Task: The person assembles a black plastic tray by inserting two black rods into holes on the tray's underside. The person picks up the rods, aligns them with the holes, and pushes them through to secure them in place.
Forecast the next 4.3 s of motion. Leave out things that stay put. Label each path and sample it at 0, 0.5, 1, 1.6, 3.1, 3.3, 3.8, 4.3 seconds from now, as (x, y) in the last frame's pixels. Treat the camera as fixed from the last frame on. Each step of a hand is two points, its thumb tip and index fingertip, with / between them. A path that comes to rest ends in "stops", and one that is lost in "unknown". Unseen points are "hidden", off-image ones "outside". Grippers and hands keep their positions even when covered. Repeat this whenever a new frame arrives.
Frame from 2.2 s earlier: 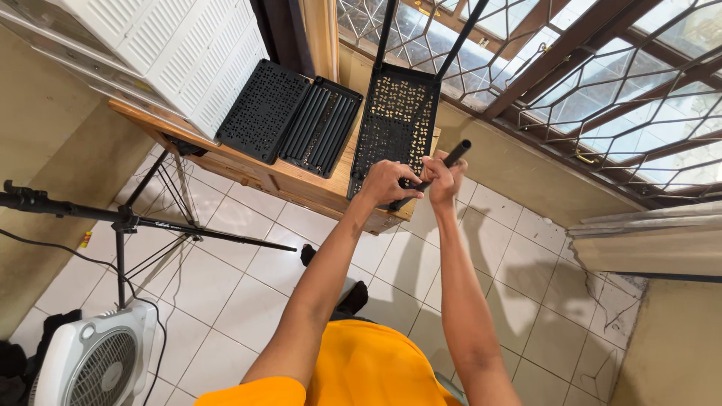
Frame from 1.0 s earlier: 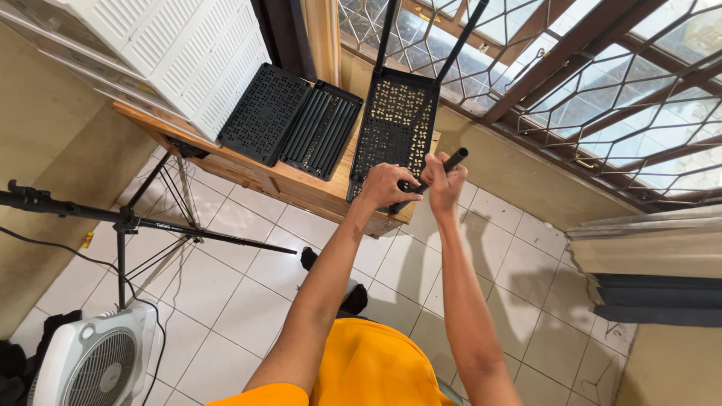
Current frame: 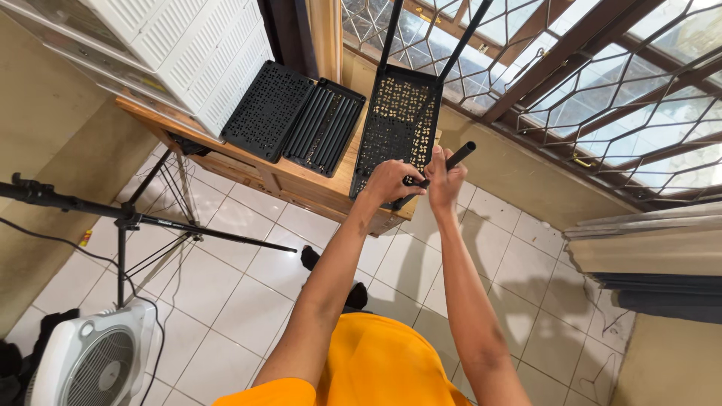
black rod: (434, 176) (436, 178) (434, 179) (438, 176) (432, 155) stops
black rod: hidden hidden hidden hidden hidden hidden (316, 116) (311, 94)
left hand: (424, 194)/(420, 181) (398, 190)/(399, 185) (398, 189)/(399, 185) (397, 189)/(397, 185) (301, 152)/(303, 144) (302, 151)/(303, 140) (307, 156)/(301, 146) (292, 136)/(293, 129)
right hand: (437, 147)/(437, 168) (429, 163)/(429, 181) (426, 166)/(420, 183) (435, 156)/(429, 175) (315, 154)/(324, 138) (308, 151)/(318, 136) (303, 153)/(312, 140) (286, 137)/(306, 123)

